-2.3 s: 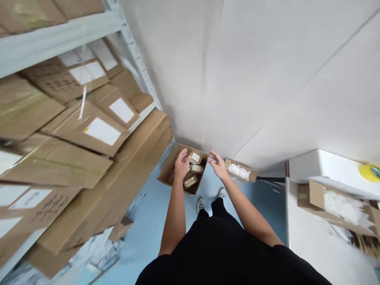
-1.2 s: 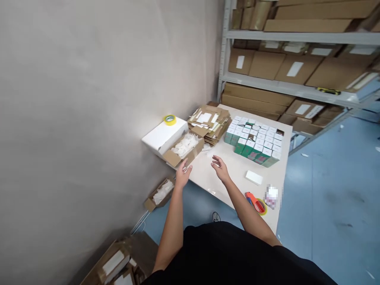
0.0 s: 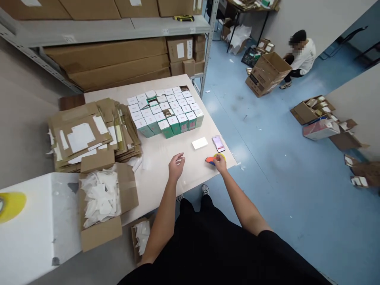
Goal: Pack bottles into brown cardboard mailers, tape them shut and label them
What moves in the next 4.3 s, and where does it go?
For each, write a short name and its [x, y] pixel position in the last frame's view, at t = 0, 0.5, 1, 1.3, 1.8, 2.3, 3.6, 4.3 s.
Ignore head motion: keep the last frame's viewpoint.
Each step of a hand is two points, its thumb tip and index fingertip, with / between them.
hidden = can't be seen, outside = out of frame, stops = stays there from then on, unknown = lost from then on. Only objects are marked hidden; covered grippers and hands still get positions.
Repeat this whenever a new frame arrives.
orange and blue tape dispenser: [215, 160] [216, 160] [217, 157] [218, 154] [220, 154] [220, 155] [187, 153] [71, 212]
left hand: [184, 158]/[183, 154] [195, 169]/[194, 168] [207, 152]/[205, 150] [217, 147]/[214, 142] [226, 154]/[222, 155] [228, 155]/[223, 153] [156, 182]/[145, 170] outside

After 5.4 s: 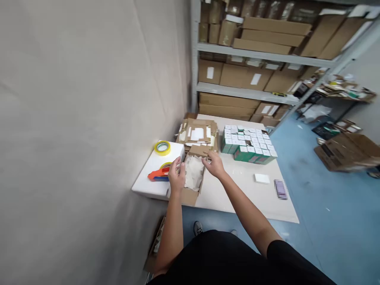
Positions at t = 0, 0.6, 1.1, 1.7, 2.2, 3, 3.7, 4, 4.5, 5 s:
small green and white product box: [241, 153] [241, 153] [241, 153] [241, 150] [235, 152] [237, 167] [237, 179] stops
left hand: [183, 164]/[181, 158] [238, 153]/[237, 149] [243, 149]/[242, 146] [242, 150]/[240, 149] [237, 152]/[233, 148] [238, 168]/[235, 162] [236, 179]/[238, 175] [239, 182]/[239, 178] [238, 171]/[236, 167] [237, 177]/[237, 172]
right hand: [203, 159]/[202, 153] [257, 159]/[258, 155] [250, 151]/[249, 148] [250, 151]/[249, 147] [240, 153]/[239, 150] [242, 168]/[242, 169] [238, 182]/[238, 177] [239, 186]/[238, 178] [239, 189]/[238, 180] [239, 186]/[238, 179]

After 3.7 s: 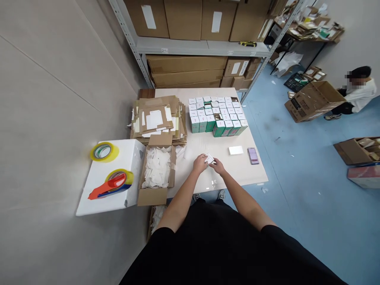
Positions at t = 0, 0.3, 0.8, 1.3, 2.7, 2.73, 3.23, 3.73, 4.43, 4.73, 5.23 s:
small green and white product box: [210, 161] [209, 161] [207, 162] [207, 161] [207, 161] [207, 161] [206, 162] [208, 162] [219, 169] stops
light green bottle: hidden hidden hidden hidden [207, 160] [207, 160] [207, 160] [218, 146] [229, 151] [226, 136] [232, 137]
left hand: [207, 163]/[209, 157] [210, 165]/[210, 160] [208, 154]/[206, 150] [208, 160]/[208, 155] [208, 167]/[207, 156] [208, 167]/[207, 156] [207, 167]/[207, 157] [209, 170]/[206, 153] [234, 145]/[226, 137] [236, 135]/[223, 120] [244, 133]/[216, 100]
right hand: [210, 164]/[210, 158] [211, 168]/[210, 160] [211, 172]/[211, 162] [211, 168]/[211, 160] [211, 162]/[212, 158] [210, 162]/[211, 159] [205, 163]/[209, 157] [220, 143]/[223, 136] [231, 136]/[232, 131] [239, 151]/[230, 123] [231, 154]/[242, 121]

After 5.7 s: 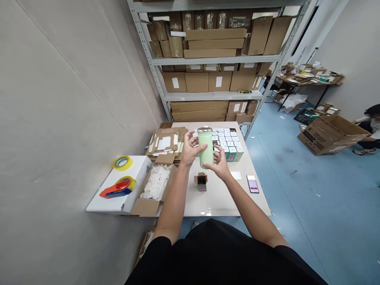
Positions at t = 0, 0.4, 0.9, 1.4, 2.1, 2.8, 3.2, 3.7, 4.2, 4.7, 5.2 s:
light green bottle: [206, 148] [203, 146] [203, 147] [202, 148] [205, 150] [206, 150] [204, 151] [204, 152] [203, 151] [203, 153] [200, 163]
left hand: [206, 145]/[194, 130] [203, 144]/[190, 128] [201, 142]/[191, 128] [200, 144]/[186, 127] [202, 146]/[189, 130] [205, 147]/[190, 130] [205, 147]/[189, 130] [204, 146]/[191, 130] [204, 146]/[189, 129] [192, 138]/[194, 133] [196, 154]/[196, 143]
right hand: [205, 164]/[215, 143] [203, 162]/[218, 139] [202, 162]/[215, 141] [202, 163]/[216, 141] [204, 164]/[217, 143] [204, 166]/[219, 144] [204, 167]/[219, 145] [203, 166]/[218, 144] [202, 166]/[218, 143] [201, 166]/[214, 145] [199, 174]/[207, 154]

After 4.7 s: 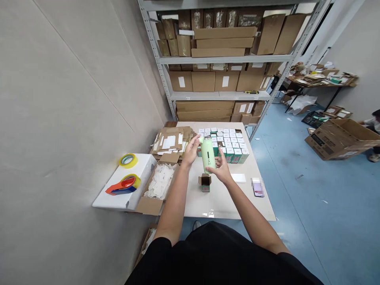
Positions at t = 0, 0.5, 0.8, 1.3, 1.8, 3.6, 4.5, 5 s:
light green bottle: [208, 155] [205, 164] [203, 171] [201, 166] [201, 162] [206, 181] [206, 181] hidden
left hand: [199, 139]/[200, 134] [201, 155]/[201, 145] [202, 166]/[204, 153] [196, 155]/[194, 152] [201, 149]/[202, 154] [206, 184]/[205, 178] [204, 183]/[202, 179] [204, 183]/[204, 175]
right hand: [206, 168]/[220, 147] [203, 175]/[212, 156] [204, 180]/[206, 165] [206, 171]/[207, 167] [200, 160]/[204, 161] [211, 181]/[213, 184] [210, 181]/[210, 181] [209, 187]/[209, 182]

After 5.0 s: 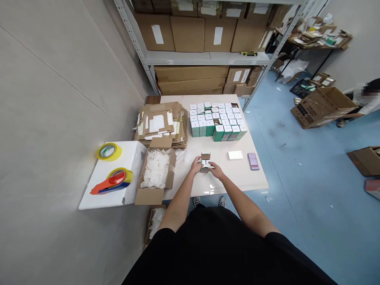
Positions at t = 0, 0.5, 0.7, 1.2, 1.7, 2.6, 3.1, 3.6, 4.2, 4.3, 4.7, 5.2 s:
orange and blue tape dispenser: [113, 181] [113, 181] [113, 181] [113, 181] [113, 181] [113, 181] [113, 181] [113, 181] [119, 185] [119, 183] [126, 177] [205, 157]
small green and white product box: [205, 164] [206, 166] [206, 166] [206, 165] [202, 160] [192, 156] stops
left hand: [203, 165]/[202, 158] [204, 168]/[205, 164] [203, 169]/[205, 164] [203, 167]/[202, 161] [199, 163]/[197, 159] [187, 153]/[184, 148] [188, 166]/[183, 158] [140, 193]/[133, 185] [95, 219]/[88, 210] [92, 219]/[86, 211] [78, 218]/[81, 211] [175, 160]/[176, 156]
right hand: [209, 169]/[208, 163] [210, 167]/[209, 164] [210, 168]/[208, 165] [209, 167]/[210, 164] [204, 165]/[205, 159] [201, 153]/[203, 146] [203, 157]/[203, 147] [152, 178]/[148, 168] [121, 192]/[117, 186] [122, 190]/[120, 186] [128, 186]/[129, 178] [204, 165]/[204, 159]

